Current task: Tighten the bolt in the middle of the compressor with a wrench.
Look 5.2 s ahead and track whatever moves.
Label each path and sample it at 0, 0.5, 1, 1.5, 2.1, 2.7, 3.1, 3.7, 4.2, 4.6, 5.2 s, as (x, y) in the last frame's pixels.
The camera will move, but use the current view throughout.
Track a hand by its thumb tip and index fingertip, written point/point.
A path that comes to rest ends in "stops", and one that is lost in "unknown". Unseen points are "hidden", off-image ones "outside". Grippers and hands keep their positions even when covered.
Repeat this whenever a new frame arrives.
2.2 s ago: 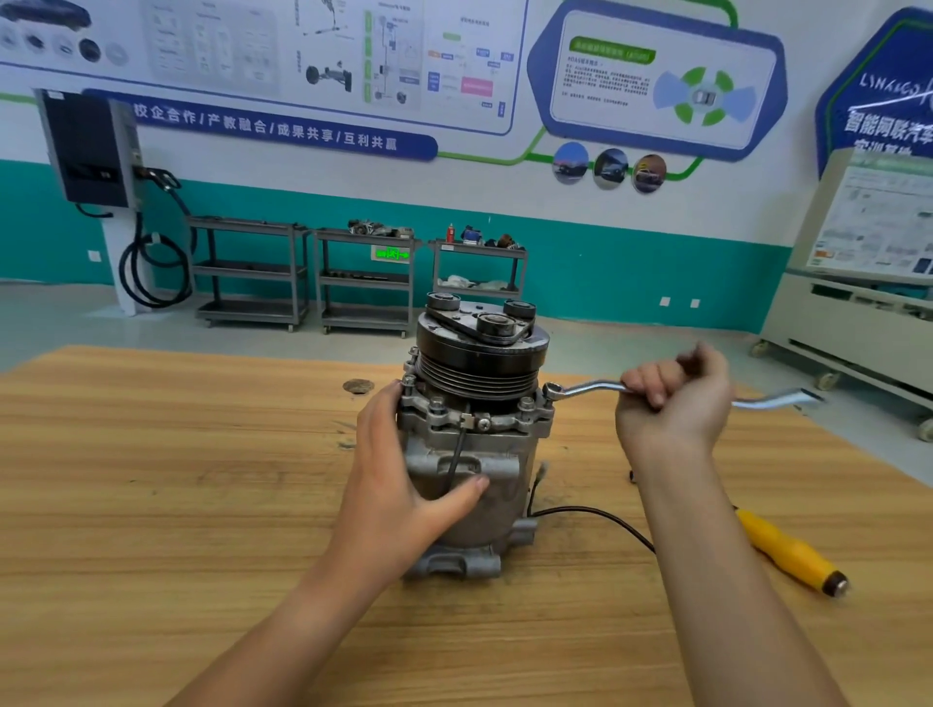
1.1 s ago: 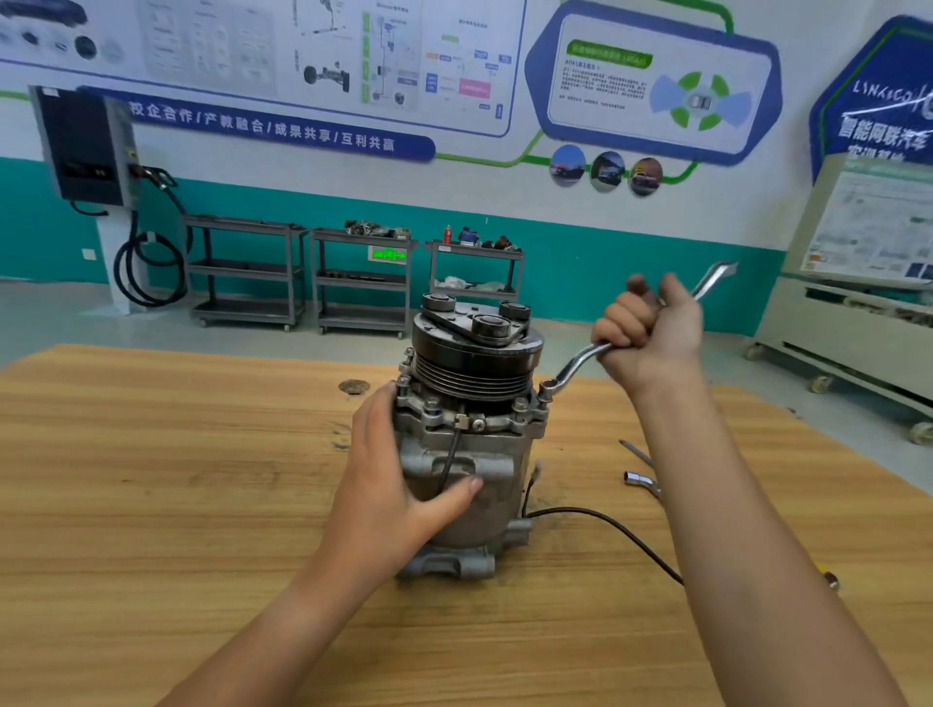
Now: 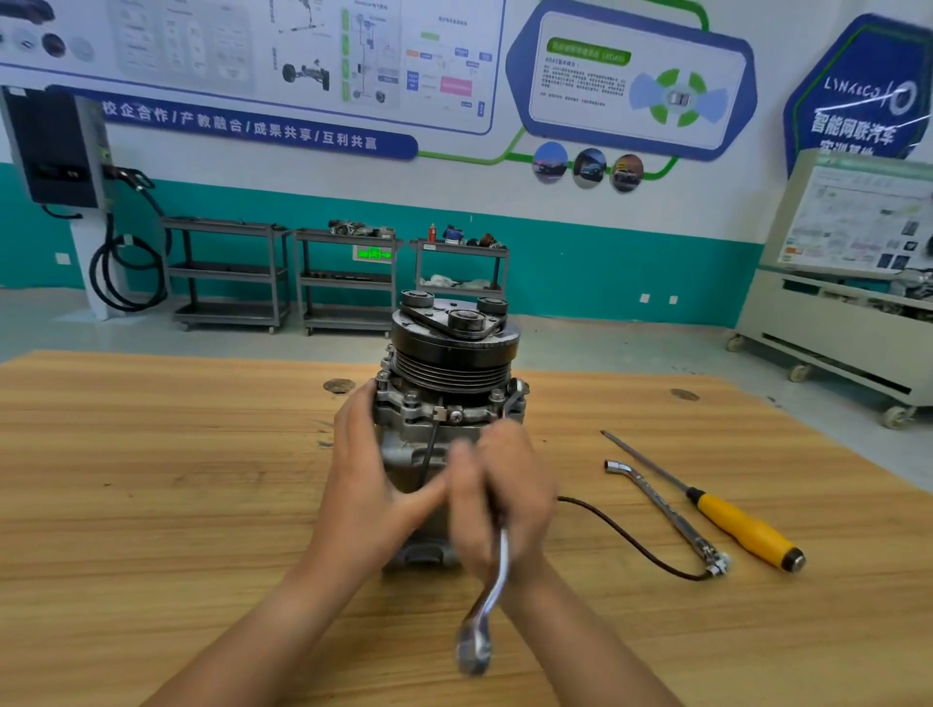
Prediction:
silver offset ring wrench: (500, 518) (600, 336) (544, 324) (558, 335) (653, 450) (662, 351) (611, 328) (636, 384) (680, 415) (597, 351) (539, 331)
right hand: (473, 416)/(467, 484) (620, 292)/(608, 303) (527, 283)/(543, 292) (543, 293)/(559, 305) (634, 369)/(598, 415) (628, 251)/(551, 324) (619, 286)/(611, 299) (641, 346)/(642, 360) (742, 361)/(654, 378) (641, 309)/(605, 319) (514, 295)/(528, 302)

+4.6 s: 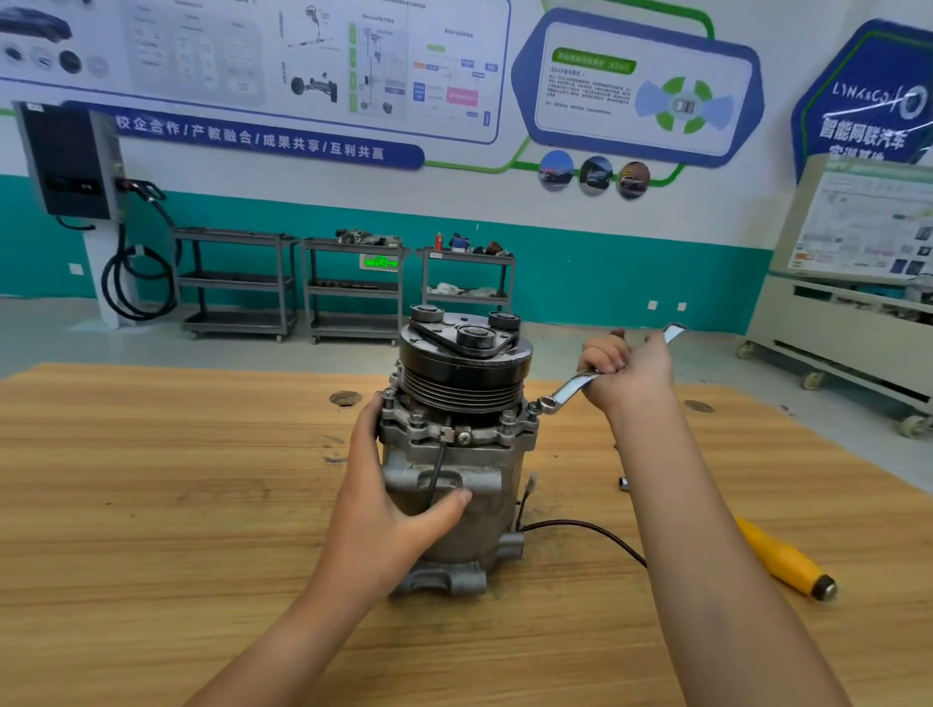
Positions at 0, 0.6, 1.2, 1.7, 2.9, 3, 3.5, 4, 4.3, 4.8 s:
silver offset ring wrench: (612, 366) (551, 345) (654, 448) (596, 356) (624, 475) (556, 485) (703, 266) (559, 344) (589, 360) (690, 454)
right hand: (659, 322)/(621, 333) (525, 307)/(541, 315) (706, 387)/(648, 411) (612, 329)/(607, 329) (602, 419)/(660, 384) (547, 428)/(597, 377) (706, 191)/(642, 208) (544, 307)/(560, 314) (576, 332)/(595, 340) (689, 407)/(692, 389)

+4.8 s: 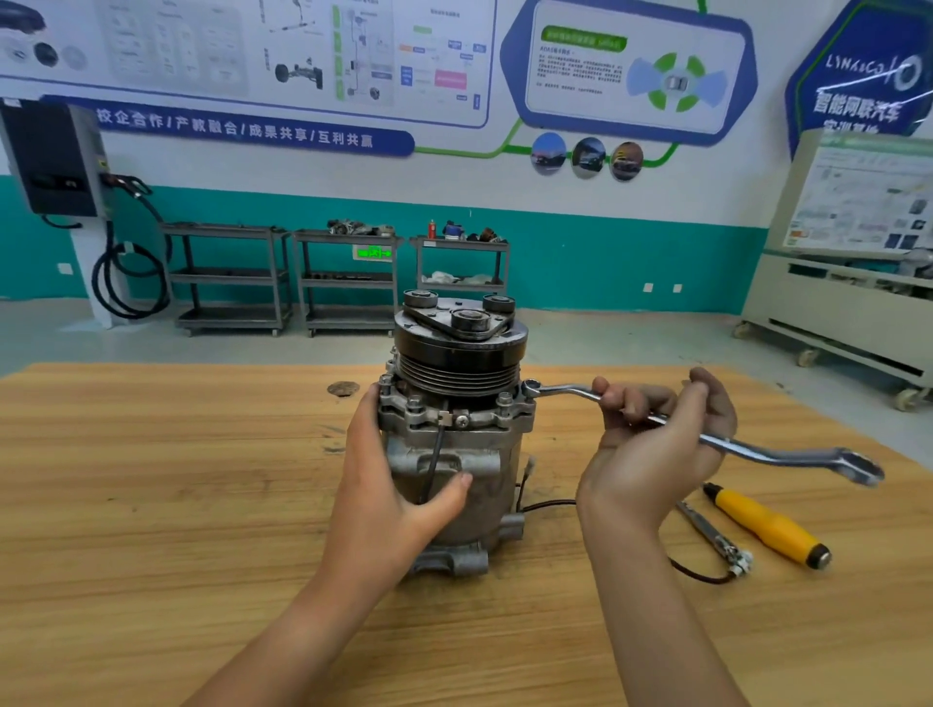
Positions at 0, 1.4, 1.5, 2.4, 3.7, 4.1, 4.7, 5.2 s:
silver offset ring wrench: (685, 430) (554, 318) (546, 326) (640, 384) (711, 268) (598, 327) (549, 334) (582, 344)
right hand: (684, 384)/(686, 366) (525, 277)/(525, 276) (516, 294)/(519, 289) (642, 355)/(644, 357) (735, 194)/(667, 217) (600, 275)/(596, 291) (527, 289)/(537, 298) (571, 306)/(582, 316)

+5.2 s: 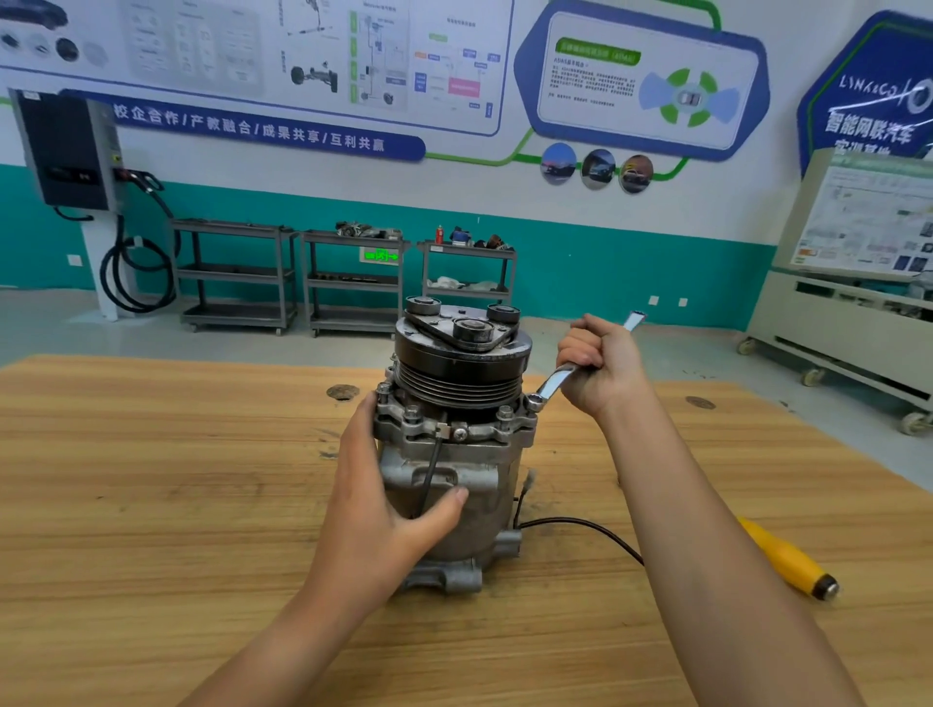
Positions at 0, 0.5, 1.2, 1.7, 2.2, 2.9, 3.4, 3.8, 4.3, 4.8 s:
silver offset ring wrench: (588, 357) (676, 418) (666, 493) (484, 496) (426, 426) (616, 338) (576, 349) (607, 353) (578, 347) (666, 388)
left hand: (460, 492)/(386, 386) (463, 493)/(383, 385) (466, 494)/(386, 386) (470, 463)/(389, 382) (448, 446)/(418, 397) (463, 492)/(384, 383) (462, 491)/(383, 382) (465, 490)/(386, 383) (463, 496)/(392, 392) (465, 492)/(392, 395)
right hand: (577, 318)/(589, 329) (686, 370)/(680, 384) (694, 418)/(622, 493) (456, 416)/(427, 445) (409, 336)/(392, 371) (627, 287)/(630, 311) (568, 300)/(590, 325) (605, 309)/(610, 323) (567, 294)/(555, 295) (647, 346)/(628, 348)

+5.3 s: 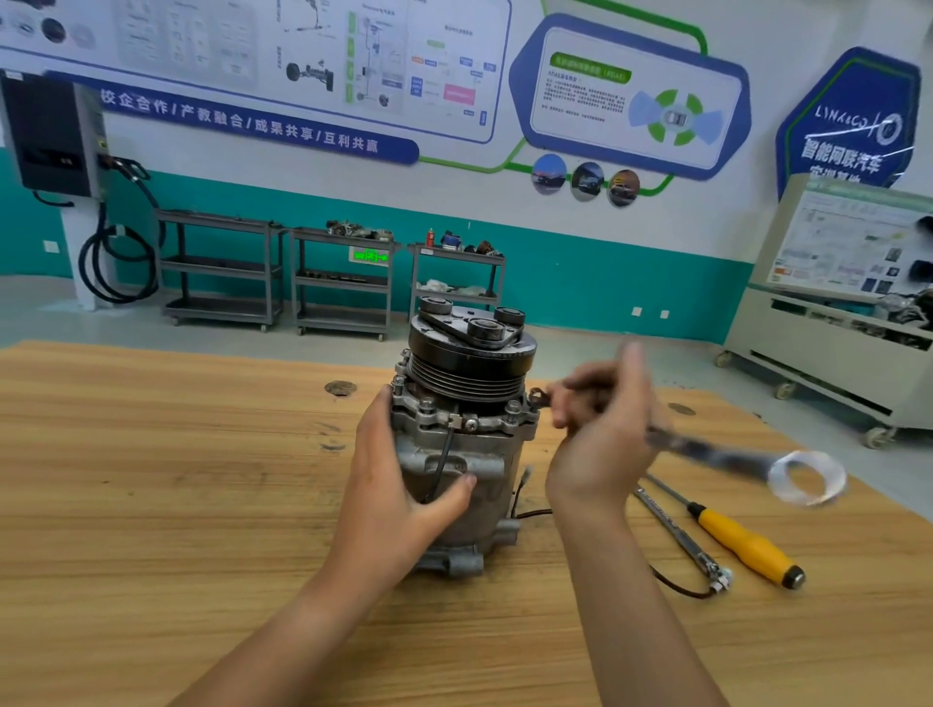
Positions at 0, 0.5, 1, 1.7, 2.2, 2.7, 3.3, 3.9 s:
silver offset ring wrench: (656, 436) (600, 352) (581, 356) (556, 512) (700, 307) (592, 348) (549, 350) (659, 397)
left hand: (476, 481)/(409, 390) (472, 479)/(406, 388) (478, 477)/(408, 375) (463, 467)/(413, 377) (456, 460)/(409, 373) stops
right hand: (626, 337)/(568, 379) (589, 314)/(589, 327) (560, 327)/(572, 333) (529, 404)/(501, 411) (729, 241)/(645, 265) (589, 305)/(583, 314) (522, 316)/(525, 319) (644, 357)/(633, 353)

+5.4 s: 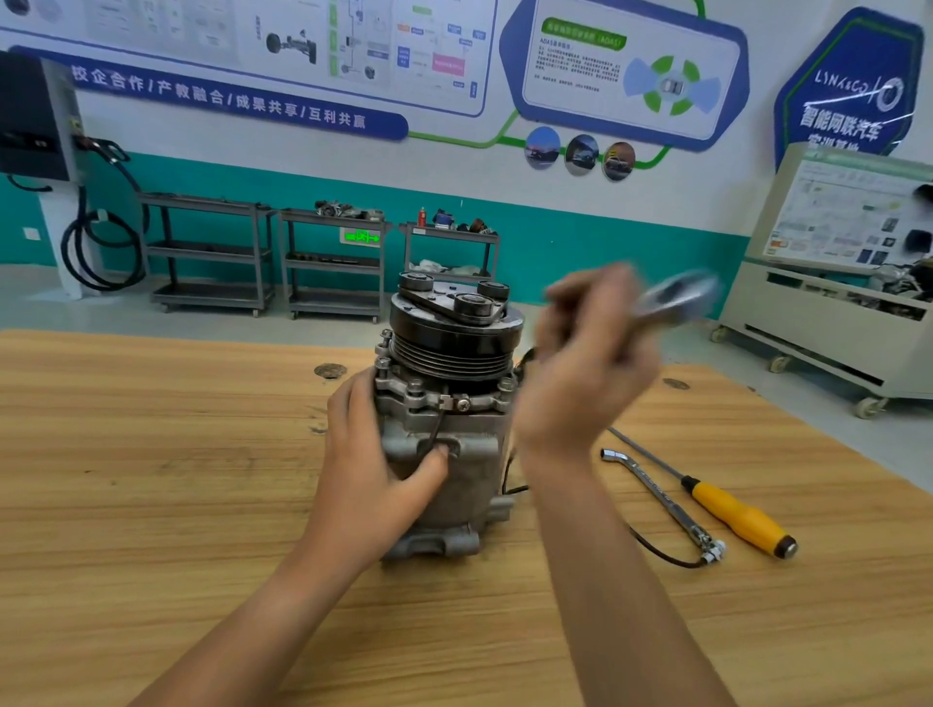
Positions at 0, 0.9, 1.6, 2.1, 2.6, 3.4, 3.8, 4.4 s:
silver offset ring wrench: (605, 328) (593, 345) (627, 338) (673, 436) (678, 412) (570, 335) (542, 321) (605, 340)
right hand: (592, 254)/(533, 293) (593, 305)/(612, 315) (638, 295)/(637, 306) (696, 369)/(660, 390) (697, 334)/(635, 350) (582, 297)/(573, 300) (523, 280)/(526, 285) (605, 316)/(609, 309)

